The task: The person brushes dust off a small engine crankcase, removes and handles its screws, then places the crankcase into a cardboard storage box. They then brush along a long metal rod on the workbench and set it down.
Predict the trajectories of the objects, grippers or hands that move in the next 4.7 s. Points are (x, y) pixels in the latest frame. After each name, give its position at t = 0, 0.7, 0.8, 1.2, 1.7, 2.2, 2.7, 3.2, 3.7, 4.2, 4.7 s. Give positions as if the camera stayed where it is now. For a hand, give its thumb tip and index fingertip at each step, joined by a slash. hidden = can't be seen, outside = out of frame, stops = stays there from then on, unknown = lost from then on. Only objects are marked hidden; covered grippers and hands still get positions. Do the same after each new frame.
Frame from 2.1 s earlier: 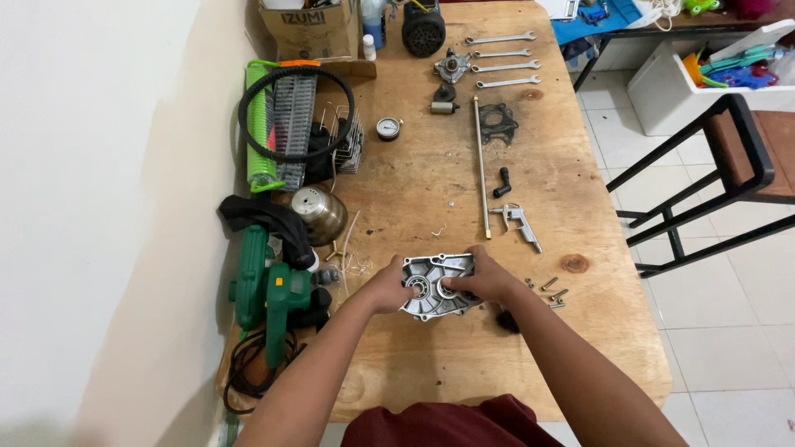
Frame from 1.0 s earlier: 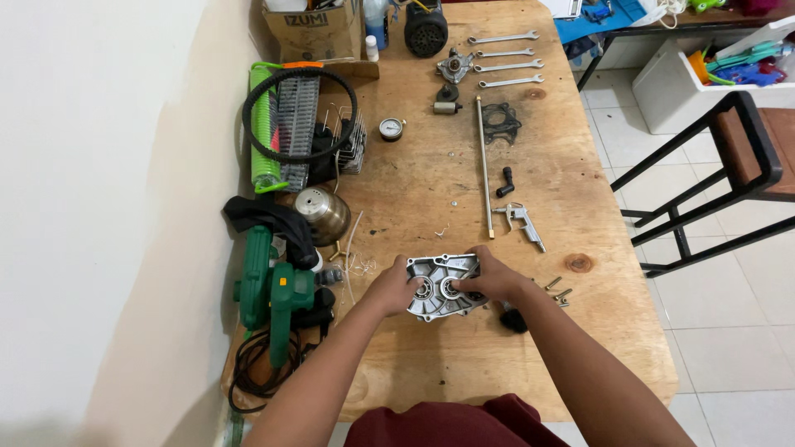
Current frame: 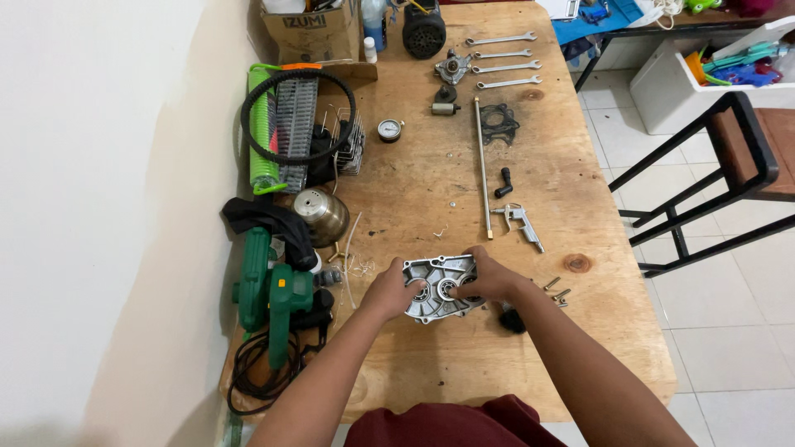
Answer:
left hand: (425, 284)/(403, 272) (424, 283)/(409, 267) (426, 283)/(406, 270) (430, 290)/(405, 263) (424, 282)/(407, 270) (434, 301)/(408, 270) stops
right hand: (450, 297)/(466, 253) (452, 289)/(469, 258) (452, 292)/(469, 255) (443, 290)/(474, 256) (453, 292)/(470, 256) (455, 274)/(470, 251) (469, 286)/(488, 285) (474, 284)/(486, 278) (476, 291)/(474, 276) (467, 283)/(478, 279) (466, 284)/(488, 279)

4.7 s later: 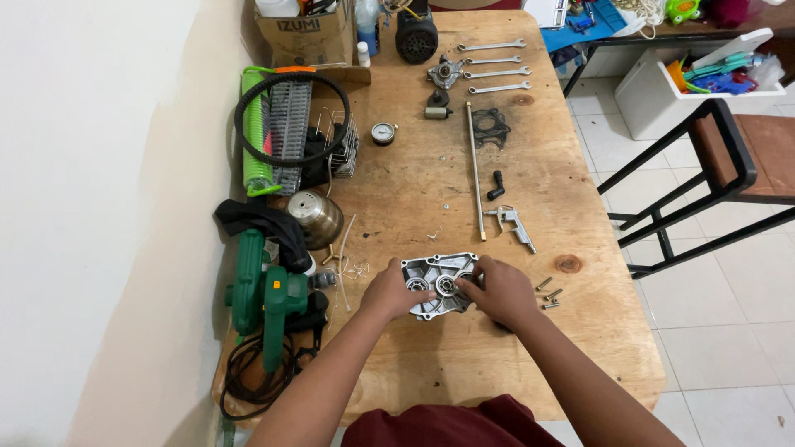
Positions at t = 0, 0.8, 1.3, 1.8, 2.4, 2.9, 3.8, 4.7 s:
silver crankcase cover with bearings and shaft: (440, 286) (441, 288) (442, 292) (442, 293) (441, 295) (443, 294) (435, 291) (419, 277)
left hand: (433, 299)/(401, 275) (435, 302)/(404, 276) (436, 307)/(406, 280) (437, 306)/(407, 278) (437, 308)/(406, 281) (439, 308)/(407, 282) (404, 301)/(414, 318) (451, 259)/(433, 234)
right hand: (459, 284)/(480, 279) (460, 285)/(481, 278) (470, 301)/(466, 287) (467, 300)/(471, 285) (465, 294)/(471, 284) (465, 294)/(484, 287) (457, 295)/(460, 292) (434, 288)/(441, 283)

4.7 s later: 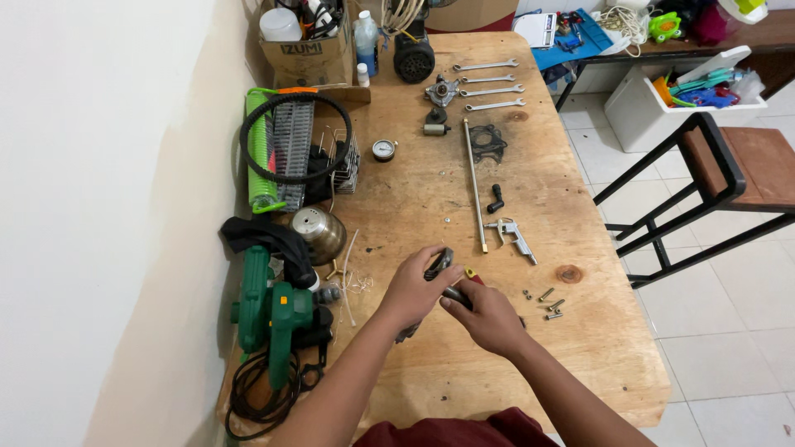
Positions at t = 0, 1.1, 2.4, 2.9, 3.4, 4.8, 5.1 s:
silver crankcase cover with bearings and shaft: (429, 288) (427, 304) (456, 268) (453, 268) (465, 261) (447, 258) (440, 291)
left hand: (460, 269)/(441, 247) (427, 266)/(443, 279) (437, 270)/(425, 251) (427, 240)/(441, 239) (430, 276)/(460, 293) (429, 243)/(441, 228) (419, 262)/(451, 283)
right hand: (444, 299)/(450, 295) (454, 277)/(466, 285) (484, 246)/(493, 251) (479, 241)/(487, 250) (483, 246)/(490, 251) (455, 291)/(462, 296) (462, 263)/(471, 275)

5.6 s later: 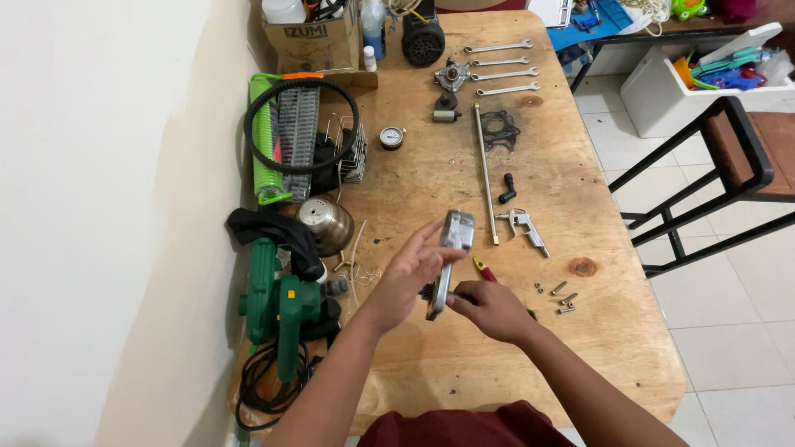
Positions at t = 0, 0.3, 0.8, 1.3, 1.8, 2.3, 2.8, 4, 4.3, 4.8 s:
silver crankcase cover with bearings and shaft: (448, 262) (442, 302) (459, 267) (452, 300) (477, 266) (444, 300) (481, 255) (443, 317) (440, 304) (472, 262)
left hand: (434, 258)/(437, 224) (418, 252)/(435, 254) (428, 272)/(431, 257) (425, 279)/(442, 282) (469, 306)/(450, 250) (424, 270)/(449, 282) (437, 262)/(453, 249) (433, 251)/(436, 251) (419, 266)/(451, 310) (421, 245)/(426, 233)
right hand: (450, 300)/(461, 304) (465, 269)/(472, 284) (467, 278)/(471, 280) (473, 276)/(479, 294) (466, 293)/(467, 289) (474, 274)/(475, 292) (464, 299)/(472, 307) (472, 288)/(473, 304) (472, 281)/(468, 295) (465, 298)/(468, 314)

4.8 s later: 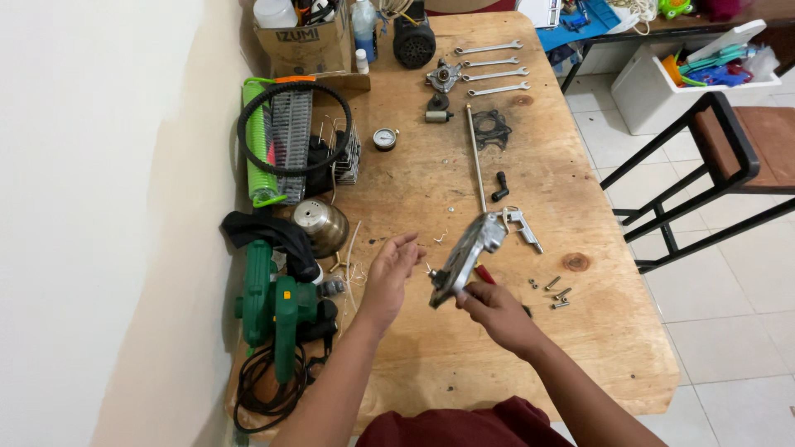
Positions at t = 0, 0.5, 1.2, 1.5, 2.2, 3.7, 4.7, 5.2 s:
silver crankcase cover with bearings and shaft: (466, 258) (423, 311) (441, 299) (427, 303) (415, 313) (418, 320) (415, 293) (419, 292)
small metal bolt: (559, 305) (559, 305) (559, 305) (559, 305) (559, 305) (559, 305) (560, 302) (530, 299)
left hand: (414, 242)/(419, 230) (448, 314)/(435, 276) (455, 333)/(431, 269) (446, 325)/(425, 276) (431, 302)/(421, 295) (437, 306)/(425, 304) (436, 319)/(392, 265) (448, 309)/(399, 257)
right hand: (459, 294)/(463, 310) (450, 310)/(450, 326) (461, 310)/(465, 282) (464, 291)/(455, 289) (467, 290)/(464, 314) (475, 301)/(469, 324) (554, 305)/(560, 296) (555, 311)/(555, 306)

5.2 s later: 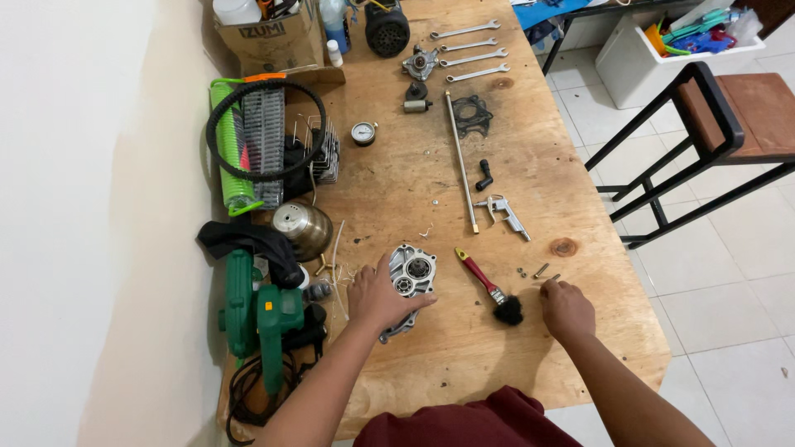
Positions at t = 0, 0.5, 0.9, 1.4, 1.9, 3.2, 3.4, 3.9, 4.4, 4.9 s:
silver crankcase cover with bearings and shaft: (405, 288) (413, 296) (415, 296) (417, 296) (414, 294) (417, 299) (423, 305) (424, 300) (419, 294) (416, 292)
small metal bolt: (519, 287) (483, 286) (450, 285) (447, 286) (447, 285) (452, 289) (450, 295) (455, 292) hidden hidden
left hand: (435, 303)/(383, 253) (435, 298)/(396, 252) (436, 295)/(396, 256) (438, 294)/(395, 253) (439, 290)/(392, 252) (400, 266)/(401, 277) (409, 268)/(407, 278) (409, 266)/(407, 277) (398, 263)/(398, 274) (393, 262)/(395, 273)
right hand: (544, 296)/(544, 292) (471, 272)/(470, 269) (451, 279)/(450, 275) (451, 281)/(452, 275) (456, 290)/(456, 286) (460, 291)/(458, 291) (453, 295)/(453, 298) (461, 289)/(460, 290) (521, 264)/(525, 262) (548, 285)/(547, 280)

